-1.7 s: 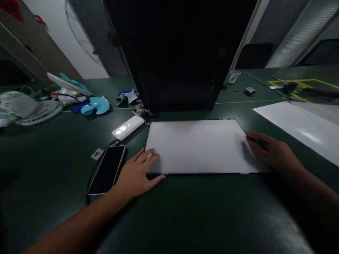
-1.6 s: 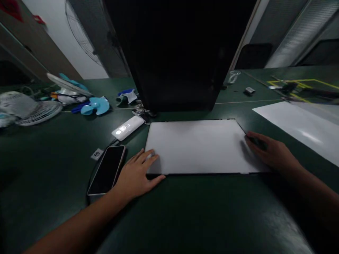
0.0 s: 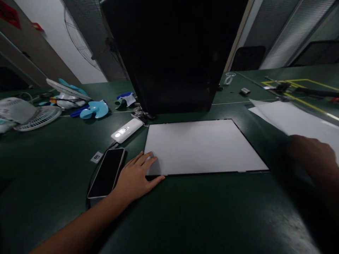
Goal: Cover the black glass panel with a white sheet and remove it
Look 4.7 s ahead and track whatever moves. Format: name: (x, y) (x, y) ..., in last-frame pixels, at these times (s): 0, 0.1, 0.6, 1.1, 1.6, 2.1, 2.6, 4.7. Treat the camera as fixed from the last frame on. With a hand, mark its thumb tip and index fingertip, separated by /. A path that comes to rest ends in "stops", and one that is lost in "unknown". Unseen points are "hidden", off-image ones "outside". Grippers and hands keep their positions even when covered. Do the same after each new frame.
translucent white sheet: (302, 123) (299, 123) (218, 136) (210, 145) (210, 145) (201, 145) (198, 146) (204, 153)
right hand: (287, 149)/(290, 149) (285, 145)/(285, 141) (245, 157)/(230, 150) (247, 165)/(236, 158) (259, 138)/(266, 136) (255, 138)/(256, 137) (253, 140)/(253, 137) unknown

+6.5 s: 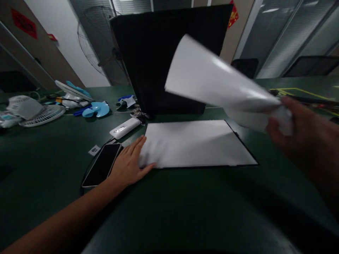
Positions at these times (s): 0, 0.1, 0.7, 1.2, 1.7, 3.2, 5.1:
black glass panel: (193, 144) (193, 144) (193, 144) (193, 144) (193, 144) (199, 140) (281, 157)
glossy white sheet: hidden (185, 120) (198, 144) (193, 146) (191, 149) (197, 142) (281, 152)
left hand: (153, 163)/(146, 138) (149, 156)/(137, 132) (139, 158)/(150, 154) (144, 164)/(149, 156) (149, 169)/(152, 156) (156, 169)/(153, 153) (236, 138)/(248, 137)

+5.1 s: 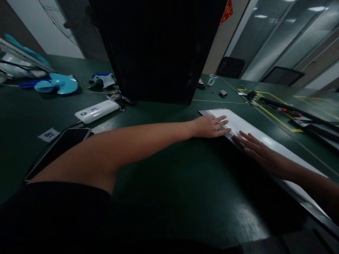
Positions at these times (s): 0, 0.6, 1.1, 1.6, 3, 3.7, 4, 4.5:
black glass panel: (252, 150) (229, 148) (167, 136) (163, 137) stops
glossy white sheet: (254, 145) (263, 132) (268, 125) (266, 126) (260, 130) (270, 129) (254, 84) (175, 141)
left hand: (218, 130)/(228, 130) (185, 135)/(197, 134) (131, 167)/(152, 153) (135, 162)/(140, 144) (134, 160)/(139, 144) (132, 157)/(136, 147) (132, 157)/(137, 143) (123, 164)/(136, 163)

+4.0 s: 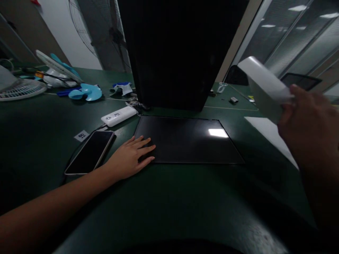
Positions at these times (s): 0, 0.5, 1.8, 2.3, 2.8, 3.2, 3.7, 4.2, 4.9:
glossy white sheet: (270, 92) (194, 145) (187, 140) (185, 140) (185, 140) (185, 140) (185, 140) hidden hidden
translucent white sheet: (275, 134) (275, 134) (275, 134) (275, 134) (292, 143) (260, 122) (199, 141) (186, 141) (186, 141)
left hand: (153, 158)/(156, 145) (149, 163)/(161, 163) (155, 162)/(155, 160) (156, 165)/(160, 157) (156, 164)/(159, 157) (156, 164)/(160, 157) (157, 167)/(170, 169) (148, 159)/(160, 152) (155, 163)/(158, 157)
right hand: (280, 106)/(292, 88) (196, 171)/(187, 156) (202, 164)/(192, 161) (229, 134)/(226, 124) (260, 135)/(265, 136) (253, 130)/(253, 120) (208, 159)/(198, 154) (207, 162)/(199, 157) (206, 164)/(200, 159)

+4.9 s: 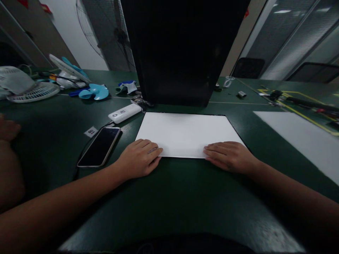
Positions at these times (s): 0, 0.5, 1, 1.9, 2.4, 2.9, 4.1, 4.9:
matte white sheet: (305, 138) (305, 138) (305, 137) (290, 134) (290, 131) (229, 126) (190, 136) (189, 137)
left hand: (160, 157)/(162, 151) (161, 159)/(163, 152) (161, 158)/(165, 152) (161, 158)/(164, 152) (160, 158)/(164, 152) (160, 159)/(164, 152) (154, 153)/(162, 147) (162, 161)/(161, 152)
right hand: (211, 159)/(205, 154) (244, 127)/(245, 118) (266, 129)/(269, 128) (254, 125)/(263, 126) (264, 129)/(265, 126) (226, 136)/(227, 120) (211, 158)/(203, 154) (261, 128)/(277, 131)

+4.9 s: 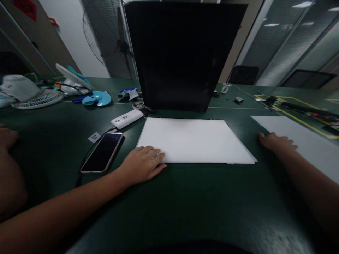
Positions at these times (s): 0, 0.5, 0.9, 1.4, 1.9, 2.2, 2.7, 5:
thin white sheet: (303, 143) (301, 142) (298, 141) (298, 143) (215, 137) (200, 142) (190, 141) (188, 142)
left hand: (165, 165)/(163, 156) (164, 163)/(164, 152) (163, 163)/(163, 152) (163, 163)/(163, 152) (163, 162)/(176, 155) (162, 160)/(171, 158) (155, 158)/(157, 155) (162, 159)/(157, 137)
right hand: (259, 132)/(275, 134) (260, 134)/(261, 134) (259, 133)/(267, 135) (263, 133)/(266, 128) (223, 152)/(210, 146) (215, 163)/(203, 158) (215, 161)/(206, 157) (238, 130)/(237, 130)

